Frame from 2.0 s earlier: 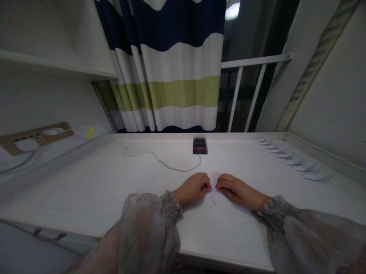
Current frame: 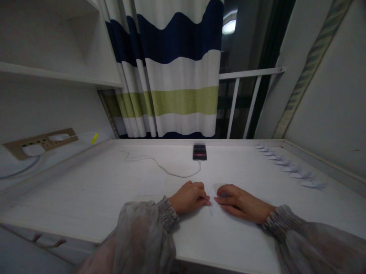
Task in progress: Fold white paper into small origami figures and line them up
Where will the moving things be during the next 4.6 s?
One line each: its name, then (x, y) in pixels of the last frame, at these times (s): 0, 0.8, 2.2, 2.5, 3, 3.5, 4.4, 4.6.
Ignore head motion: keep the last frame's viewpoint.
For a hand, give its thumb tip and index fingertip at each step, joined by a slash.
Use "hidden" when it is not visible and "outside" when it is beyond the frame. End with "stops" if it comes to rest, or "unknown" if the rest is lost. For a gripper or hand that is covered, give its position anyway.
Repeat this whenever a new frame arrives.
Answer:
folded white origami paper: (212, 199) (213, 200) (214, 188) (215, 180) (216, 178) (210, 170) (219, 179) (215, 172)
left hand: (211, 206)/(209, 203) (212, 206)/(208, 203) (214, 187)/(207, 175) (217, 182)/(208, 170) (218, 173)/(209, 169) (210, 169)/(201, 166) (222, 186)/(215, 172) (217, 178)/(209, 167)
right hand: (223, 208)/(213, 203) (223, 208)/(215, 207) (217, 179)/(215, 183) (216, 176)/(219, 175) (215, 171)/(221, 171) (214, 176)/(214, 171) (219, 171)/(220, 167) (217, 173)/(221, 166)

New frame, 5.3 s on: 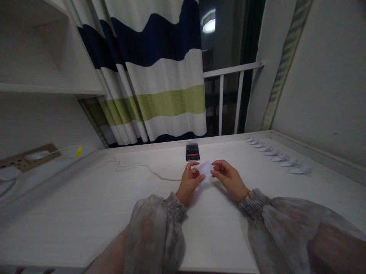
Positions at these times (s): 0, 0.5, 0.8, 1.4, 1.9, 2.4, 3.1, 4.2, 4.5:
right hand: (211, 171)/(213, 165) (212, 173)/(211, 166) (211, 173)/(213, 169) (212, 172)/(212, 164) (212, 173)/(210, 166) (209, 175)/(212, 165) (209, 173)/(214, 167) (212, 177)/(207, 175) (211, 180)/(205, 176)

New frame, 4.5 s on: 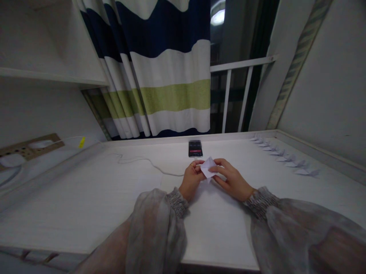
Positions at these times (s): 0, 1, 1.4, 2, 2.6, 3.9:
folded white origami paper: (208, 168) (214, 169) (216, 171) (215, 175) (208, 165) (207, 165)
left hand: (212, 174)/(204, 163) (209, 166)/(206, 164) (210, 169)/(213, 165) (214, 174)/(213, 169) (208, 165)/(203, 165) (204, 164)/(198, 166)
right hand: (214, 176)/(208, 172) (216, 173)/(210, 173) (217, 174)/(211, 173) (215, 180)/(213, 183) (210, 176)/(208, 172) (212, 171)/(211, 172)

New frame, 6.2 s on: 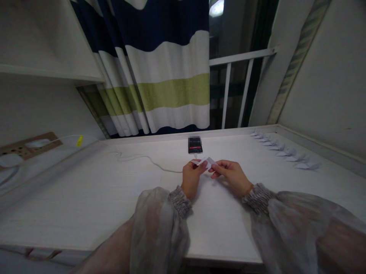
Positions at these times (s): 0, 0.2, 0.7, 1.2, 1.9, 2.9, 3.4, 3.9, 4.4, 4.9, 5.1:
folded white origami paper: (207, 163) (207, 163) (207, 166) (204, 164) (203, 163) (214, 178) (206, 167) (205, 166) (201, 161) (206, 163) (209, 162)
left hand: (208, 162)/(205, 162) (206, 161)/(205, 162) (210, 167)/(208, 165) (208, 164)/(205, 159) (207, 161)/(204, 159) (221, 180)/(220, 177) (211, 165)/(209, 164) (210, 164)/(207, 163) (205, 159)/(197, 158) (209, 164)/(205, 162) (210, 163)/(206, 157)
right hand: (210, 165)/(212, 168) (210, 166)/(213, 173) (212, 166)/(213, 172) (212, 168)/(207, 161) (204, 175)/(204, 163) (215, 164)/(215, 167) (207, 169)/(212, 175) (205, 173)/(209, 179) (211, 166)/(211, 162) (217, 164)/(219, 163) (219, 162)/(221, 161)

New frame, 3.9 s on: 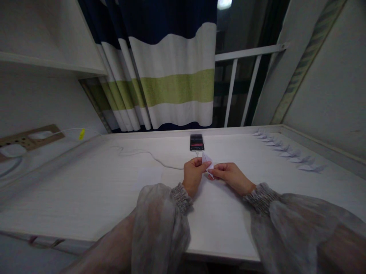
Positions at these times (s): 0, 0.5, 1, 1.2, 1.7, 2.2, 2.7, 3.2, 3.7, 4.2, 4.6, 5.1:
left hand: (212, 162)/(209, 161) (207, 156)/(200, 156) (212, 161)/(207, 159) (213, 161)/(208, 154) (218, 166)/(214, 163) (218, 168)/(214, 167) (216, 166)/(212, 165) (215, 166)/(212, 165) (216, 166)/(212, 165) (217, 167)/(213, 166) stops
right hand: (207, 170)/(211, 177) (213, 163)/(214, 160) (219, 162)/(221, 161) (222, 160)/(224, 159) (221, 161)/(220, 158) (221, 163)/(219, 161) (222, 156)/(220, 157) (217, 162)/(220, 161) (217, 161)/(217, 163) (220, 162)/(220, 164) (217, 161)/(219, 162) (217, 162)/(222, 162)

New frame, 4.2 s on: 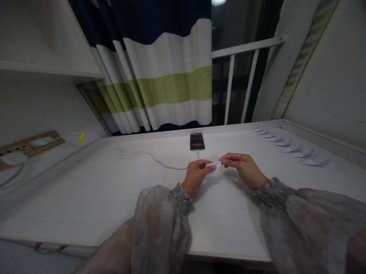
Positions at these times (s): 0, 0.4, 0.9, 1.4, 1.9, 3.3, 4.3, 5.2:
folded white origami paper: (214, 166) (213, 164) (214, 166) (216, 167) (218, 168) (217, 175) (227, 174) (227, 174)
left hand: (218, 167)/(214, 165) (217, 167)/(214, 166) (219, 168)/(216, 166) (218, 164)/(217, 161) (216, 173)/(211, 165) (211, 187)/(217, 179) (224, 183)/(224, 175) (210, 183)/(212, 175)
right hand: (221, 161)/(221, 163) (218, 160)/(220, 161) (217, 162)/(223, 161) (222, 159)/(226, 154) (224, 161)/(227, 158) (227, 190)/(216, 179) (235, 186)/(228, 178) (245, 188)/(236, 175)

